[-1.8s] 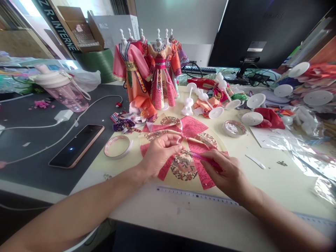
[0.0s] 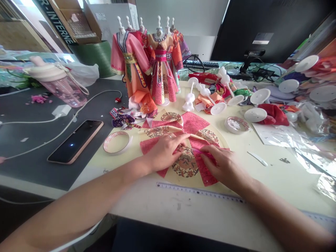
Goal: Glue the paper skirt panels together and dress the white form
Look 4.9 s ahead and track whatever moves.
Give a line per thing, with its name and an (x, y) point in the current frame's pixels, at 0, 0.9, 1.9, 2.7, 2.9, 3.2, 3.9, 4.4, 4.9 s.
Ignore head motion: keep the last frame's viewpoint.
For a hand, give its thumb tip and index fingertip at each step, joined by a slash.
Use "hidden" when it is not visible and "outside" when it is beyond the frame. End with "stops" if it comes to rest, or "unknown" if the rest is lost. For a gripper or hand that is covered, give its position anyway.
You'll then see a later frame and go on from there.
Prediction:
pink pen-shaped craft tool: (203, 153) (202, 153) (206, 153) (209, 149) (209, 145) (212, 148) (201, 158) (205, 160) (203, 158)
left hand: (182, 149)/(192, 136) (181, 151)/(193, 137) (183, 151)/(195, 137) (185, 146)/(191, 132) (184, 143)/(188, 133) (194, 151)/(197, 147) (197, 159)/(203, 155) (200, 165)/(202, 161) (200, 162)/(200, 161)
right hand: (204, 156)/(201, 154) (202, 153)/(198, 154) (205, 153)/(203, 155) (206, 150)/(204, 149) (208, 148)/(207, 147) (205, 151)/(202, 147) (204, 159)/(197, 154) (203, 159)/(204, 166) (200, 161)/(201, 166)

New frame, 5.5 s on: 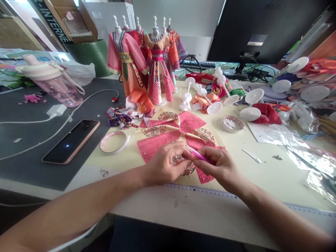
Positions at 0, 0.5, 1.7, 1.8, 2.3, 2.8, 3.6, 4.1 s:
pink pen-shaped craft tool: (199, 155) (199, 151) (200, 148) (200, 148) (201, 147) (199, 150) stops
left hand: (191, 161)/(193, 163) (190, 161)/(191, 165) (185, 148)/(194, 145) (184, 148)/(195, 145) (184, 148)/(187, 136) (182, 143)/(181, 131) stops
right hand: (193, 160)/(199, 167) (195, 160)/(201, 164) (196, 154)/(188, 152) (197, 154)/(190, 155) (200, 146)/(199, 154) (200, 155)/(199, 156) stops

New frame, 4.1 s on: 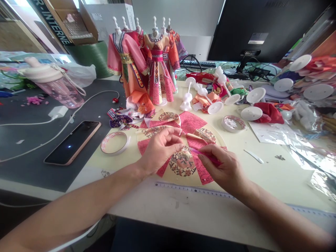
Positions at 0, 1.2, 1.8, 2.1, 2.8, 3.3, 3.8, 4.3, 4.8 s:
pink pen-shaped craft tool: (200, 153) (202, 170) (202, 171) (202, 170) (202, 171) (206, 168) (217, 146) (217, 136) (217, 154)
left hand: (184, 144)/(183, 132) (185, 165)/(195, 154) (183, 167)/(197, 158) (184, 167)/(198, 159) (191, 170)/(198, 156) (190, 170)/(200, 149) (192, 170)/(200, 149) (178, 148)/(181, 130) (165, 138)/(167, 122)
right hand: (201, 156)/(200, 156) (208, 170)/(205, 175) (207, 170)/(204, 176) (207, 170)/(202, 174) (207, 170)/(203, 175) (210, 167)/(211, 172) (220, 147)/(219, 151) (221, 138)/(219, 140) (221, 155)/(222, 160)

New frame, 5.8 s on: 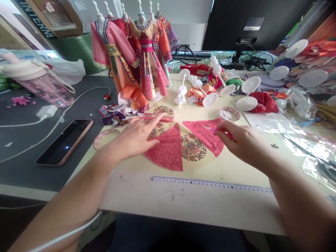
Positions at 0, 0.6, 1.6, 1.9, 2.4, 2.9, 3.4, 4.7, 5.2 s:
pink pen-shaped craft tool: (217, 130) (209, 138) (198, 152) (193, 157) (192, 158) (195, 153) (203, 138) (198, 138) (194, 147)
left hand: (158, 140)/(165, 113) (163, 126)/(167, 118) (190, 154)/(191, 153) (192, 158)/(193, 154) (192, 158)/(192, 157) (187, 155)/(190, 156) (183, 144)/(186, 141) (179, 141)/(181, 130) (176, 137)/(175, 127)
right hand: (218, 133)/(219, 134) (210, 140)/(212, 143) (194, 154)/(187, 151) (196, 156)/(189, 155) (194, 159)/(191, 158) (192, 157)/(193, 160) (195, 144)/(191, 147) (196, 142)/(190, 145) (193, 149)/(193, 149)

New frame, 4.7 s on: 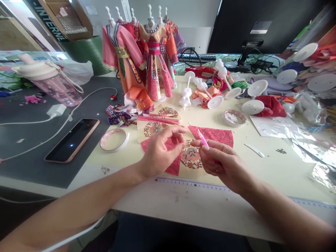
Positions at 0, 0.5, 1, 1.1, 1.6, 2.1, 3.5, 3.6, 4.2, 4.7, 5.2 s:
pink pen-shaped craft tool: (204, 141) (200, 149) (199, 149) (199, 149) (201, 149) (204, 163) (203, 165) (203, 165) (203, 169) (208, 162) (212, 146)
left hand: (185, 143)/(187, 132) (182, 138)/(181, 129) (183, 141)/(182, 131) (183, 142)/(182, 131) (183, 140)/(182, 131) (189, 157)/(194, 150) (193, 161)/(198, 155) (194, 161)/(198, 155) (194, 162)/(198, 152) (193, 162)/(198, 151) (194, 152)/(196, 143)
right hand: (203, 144)/(195, 148) (198, 151)/(198, 151) (197, 153)/(198, 152) (197, 153)/(198, 152) (200, 152)/(201, 152) (208, 161)/(208, 166) (208, 163)/(208, 169) (208, 163)/(208, 169) (206, 167)/(209, 174) (211, 159)/(213, 164) (215, 145)/(214, 150)

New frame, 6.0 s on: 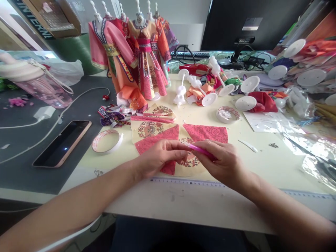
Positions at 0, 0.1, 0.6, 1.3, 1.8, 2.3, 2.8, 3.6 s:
pink pen-shaped craft tool: (201, 150) (198, 150) (194, 163) (198, 164) (200, 155) (200, 156) (196, 147) (200, 139)
left hand: (191, 154)/(195, 153) (190, 153)/(194, 153) (189, 155)/(197, 149) (194, 163)/(195, 160) (193, 159)/(193, 161) (191, 158)/(193, 160) (182, 150)/(185, 156) (182, 146)/(191, 140)
right hand: (195, 154)/(191, 150) (197, 153)/(191, 148) (199, 154)/(194, 152) (198, 162)/(193, 159) (196, 158)/(195, 158) (194, 158)/(193, 160) (189, 158)/(192, 164) (195, 144)/(187, 145)

